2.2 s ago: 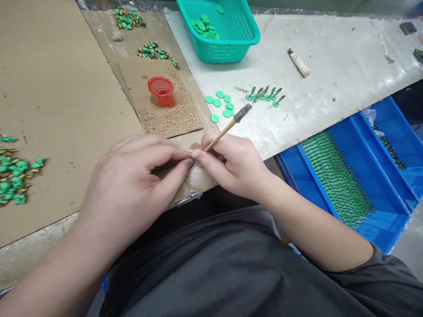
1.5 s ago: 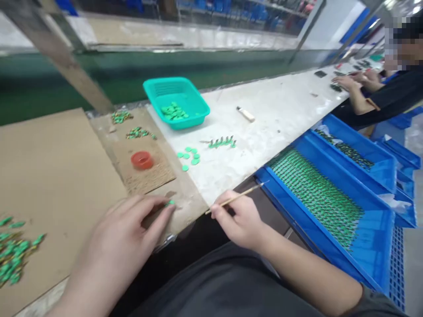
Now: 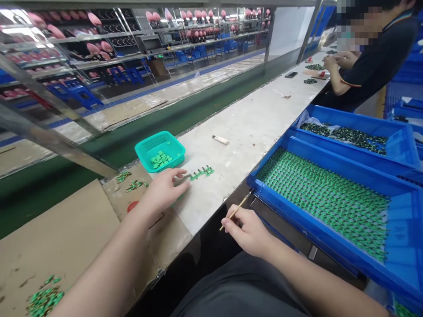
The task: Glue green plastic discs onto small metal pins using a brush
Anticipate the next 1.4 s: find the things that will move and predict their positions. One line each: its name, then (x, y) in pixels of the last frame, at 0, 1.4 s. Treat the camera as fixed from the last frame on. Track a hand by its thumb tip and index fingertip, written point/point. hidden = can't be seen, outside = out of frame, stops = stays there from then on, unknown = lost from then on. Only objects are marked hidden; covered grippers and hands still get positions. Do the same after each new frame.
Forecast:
wooden-handled glue brush: (236, 210) (210, 272)
left hand: (189, 180)/(183, 175) (153, 260)/(145, 261)
right hand: (221, 221)/(225, 229) (189, 258)/(190, 252)

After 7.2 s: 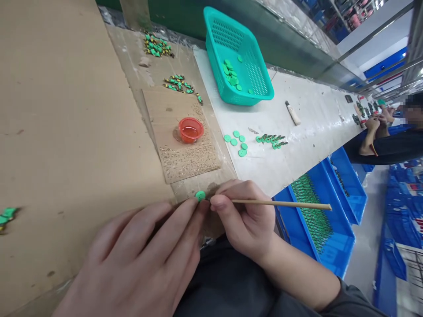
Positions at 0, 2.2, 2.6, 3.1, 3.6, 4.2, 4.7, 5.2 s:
wooden-handled glue brush: (271, 203) (255, 89) (274, 192) (266, 192) (272, 191) (269, 194) (253, 249) (309, 198)
right hand: (212, 202)/(221, 211) (193, 99)/(211, 128) (219, 194)/(227, 206) (207, 198)/(220, 207) (214, 194)/(225, 205) (208, 196)/(221, 205) (203, 219)/(209, 227) (250, 188)/(248, 204)

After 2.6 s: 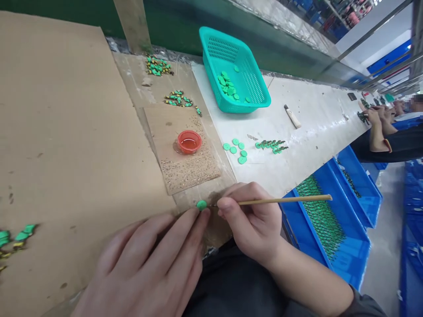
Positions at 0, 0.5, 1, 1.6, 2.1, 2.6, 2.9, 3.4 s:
wooden-handled glue brush: (272, 201) (265, 201) (270, 200) (268, 203) (252, 261) (307, 208) (274, 211) (290, 215)
green plastic disc: (202, 204) (202, 205) (202, 205) (202, 205) (202, 206) (209, 206) (195, 215) (195, 215)
left hand: (194, 255)/(211, 213) (193, 259)/(206, 222) (192, 258)/(210, 219) (192, 259)/(206, 226) (193, 258)/(206, 231) (204, 245)/(213, 212) (188, 263)/(195, 240) unknown
right hand: (218, 205)/(227, 216) (208, 208)/(220, 217) (214, 204)/(225, 215) (208, 206)/(222, 215) (203, 230)/(210, 238) (248, 198)/(247, 213) (242, 210)/(242, 211) (253, 212)/(234, 210)

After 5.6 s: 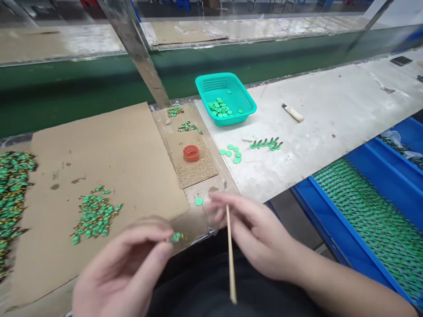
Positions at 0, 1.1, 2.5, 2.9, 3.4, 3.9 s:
wooden-handled glue brush: (230, 247) (231, 174) (202, 209) (218, 180) (199, 185) (232, 169)
small green-gold pin: (176, 237) (196, 201) hidden hidden hidden (199, 203)
left hand: (166, 241)/(164, 239) (193, 207)/(194, 202) (194, 205)/(195, 204) (197, 202)/(197, 201) (194, 203)/(195, 203) (193, 206)/(195, 202)
right hand: (220, 225)/(206, 202) (224, 186)/(223, 191) (203, 201)/(193, 205) (204, 195)/(203, 205) (196, 201)/(193, 208) (210, 190)/(216, 197)

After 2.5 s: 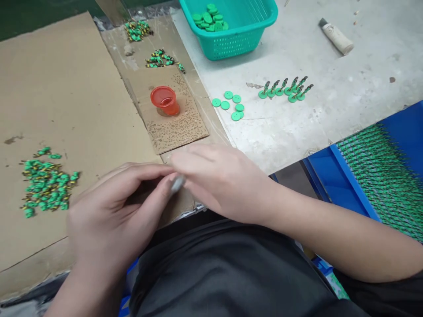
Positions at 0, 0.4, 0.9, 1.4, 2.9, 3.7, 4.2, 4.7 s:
wooden-handled glue brush: (178, 183) (201, 141) (171, 149) (223, 124) (258, 127) (251, 147) (328, 177) (358, 182)
green plastic disc: hidden hidden hidden (182, 175) (184, 175) (142, 249) (270, 118) hidden
small green-gold pin: hidden hidden hidden (176, 174) (177, 175) (124, 230) (267, 107) hidden
left hand: (171, 177)/(172, 175) (172, 173)/(173, 171) (168, 175)/(171, 175) (166, 178)/(170, 172) (172, 184)/(182, 173) unknown
right hand: (177, 172)/(165, 177) (177, 164)/(180, 177) (165, 172)/(165, 182) (186, 157)/(199, 167) (206, 152)/(213, 161) (219, 160)/(222, 171) (293, 183)/(281, 190) (331, 187)/(325, 198)

